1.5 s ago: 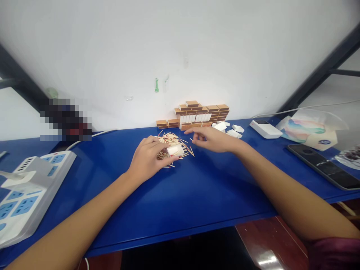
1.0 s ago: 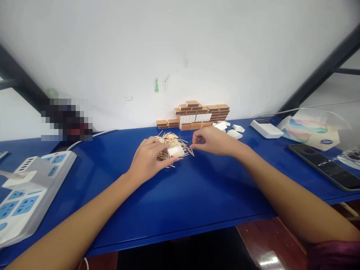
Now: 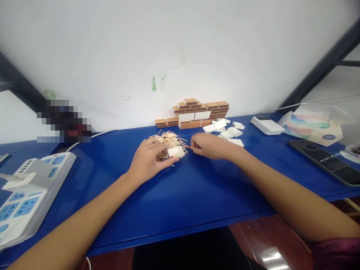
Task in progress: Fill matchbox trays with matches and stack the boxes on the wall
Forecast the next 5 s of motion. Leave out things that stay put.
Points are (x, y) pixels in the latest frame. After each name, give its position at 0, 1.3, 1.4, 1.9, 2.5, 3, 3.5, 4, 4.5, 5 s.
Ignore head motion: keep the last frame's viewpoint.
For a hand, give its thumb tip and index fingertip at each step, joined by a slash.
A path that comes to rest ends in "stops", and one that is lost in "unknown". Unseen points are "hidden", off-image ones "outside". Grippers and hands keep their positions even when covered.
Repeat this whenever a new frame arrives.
white matchbox tray: (175, 152) (175, 156) (175, 155) (175, 153) (174, 150) (175, 150) (171, 142) (172, 148) (172, 147) (175, 150)
few red-tipped matches: (187, 147) (177, 154) (177, 154) (174, 150) (174, 147) hidden hidden hidden hidden hidden
red-tipped match: hidden hidden hidden hidden hidden hidden (182, 138) (182, 139) (174, 142) (175, 148)
left hand: (177, 159)/(171, 149) (179, 162)/(172, 154) (179, 162)/(173, 154) (178, 158)/(174, 150) (177, 156)/(172, 147) (177, 154)/(171, 145) (170, 147)/(166, 140) (173, 151)/(168, 144) (172, 150)/(167, 143) (177, 156)/(172, 146)
right hand: (194, 148)/(196, 151) (179, 157)/(181, 156) (178, 157)/(182, 156) (171, 149)/(179, 149) (176, 145)/(178, 147) (184, 140)/(184, 143) (184, 139)/(188, 140) (185, 140)/(189, 144) (180, 138)/(181, 140) (181, 145)/(183, 149)

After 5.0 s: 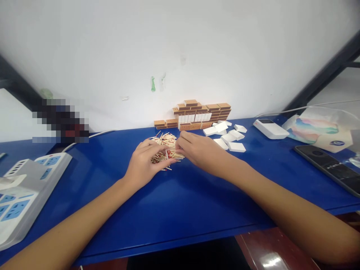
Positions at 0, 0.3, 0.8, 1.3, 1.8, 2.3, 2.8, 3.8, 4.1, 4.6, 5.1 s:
right hand: (179, 149)/(182, 152) (178, 150)/(180, 154) (177, 150)/(179, 153) (176, 154)/(177, 156) (177, 156)/(179, 158) (177, 158)/(180, 159) (177, 158)/(180, 160) (179, 152)/(182, 153) (177, 152)/(178, 154) (178, 150)/(179, 153) (181, 152)/(182, 154)

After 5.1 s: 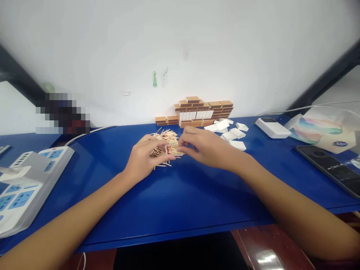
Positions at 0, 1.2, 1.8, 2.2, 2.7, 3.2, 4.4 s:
white matchbox tray: (174, 150) (174, 152) (175, 152) (173, 147) (173, 149) (173, 148) (159, 134)
left hand: (175, 158)/(170, 145) (177, 161)/(174, 148) (175, 159)/(171, 147) (173, 155)/(169, 144) (173, 154)/(168, 144) (173, 156)/(168, 144) (158, 138)/(154, 135)
right hand: (181, 149)/(182, 150) (178, 152)/(181, 155) (181, 151)/(184, 153) (182, 140)/(185, 145) (180, 153)/(182, 152) (180, 142)/(181, 145) (179, 157)/(181, 158)

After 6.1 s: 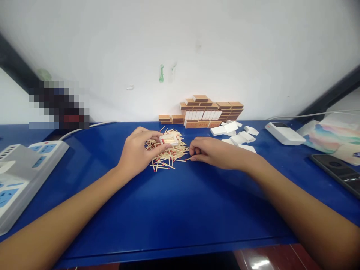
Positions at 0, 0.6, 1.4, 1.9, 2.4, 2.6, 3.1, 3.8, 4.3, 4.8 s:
white matchbox tray: (169, 140) (165, 136) (167, 140) (171, 144) (176, 150) (175, 148) (173, 142) (173, 143) stops
few red-tipped matches: (187, 159) (178, 157) (180, 156) (190, 141) (179, 147) (179, 146) (176, 140) (174, 142) hidden hidden
left hand: (168, 145)/(163, 138) (165, 139)/(160, 134) (168, 143)/(163, 137) (172, 150)/(166, 141) (179, 158)/(174, 145) (176, 154)/(171, 142) (173, 150)/(168, 138) (174, 149)/(167, 137) (174, 150)/(168, 138) (175, 152)/(171, 140)
right hand: (192, 158)/(195, 158) (181, 156)/(184, 157) (182, 158)/(187, 161) (195, 142)/(199, 145) (183, 150)/(185, 149) (186, 146)/(187, 143) (184, 140)/(187, 145) (184, 143)/(183, 146) (185, 142)/(180, 140) (183, 145)/(185, 149)

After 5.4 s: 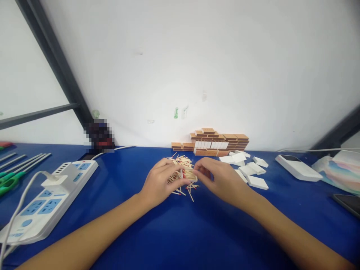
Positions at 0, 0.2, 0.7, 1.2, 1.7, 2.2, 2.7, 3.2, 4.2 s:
white matchbox tray: (189, 174) (177, 159) (175, 156) (181, 164) stops
left hand: (190, 182)/(187, 169) (177, 164)/(173, 157) (174, 159)/(170, 154) (182, 170)/(176, 161) stops
right hand: (198, 171)/(197, 174) (199, 171)/(200, 175) (199, 181)/(200, 182) (190, 186)/(200, 187) (203, 179)/(204, 182) (200, 180)/(201, 183) (201, 179)/(198, 178) (197, 186)/(200, 187) (187, 193)/(198, 194)

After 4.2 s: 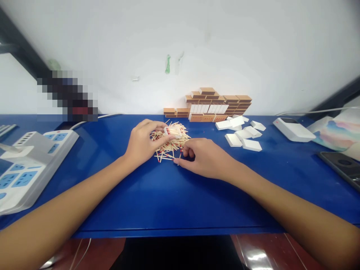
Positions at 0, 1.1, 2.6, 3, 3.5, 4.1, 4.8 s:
white matchbox tray: (173, 132) (173, 133) (172, 133) (174, 135) (174, 136) (174, 135) (184, 145)
small bunch of red-tipped matches: hidden (187, 152) (187, 155) (187, 156) (188, 158) (189, 155) (184, 143)
left hand: (173, 137)/(168, 129) (174, 138)/(168, 129) (174, 138)/(168, 130) (174, 140)/(169, 131) (174, 140)/(168, 131) (175, 140)/(168, 131) (185, 155)/(179, 141)
right hand: (178, 160)/(189, 160) (195, 148)/(197, 151) (190, 154)/(194, 157) (191, 155)/(195, 159) (192, 157)/(197, 161) (193, 154)/(199, 159) (189, 144)/(192, 146)

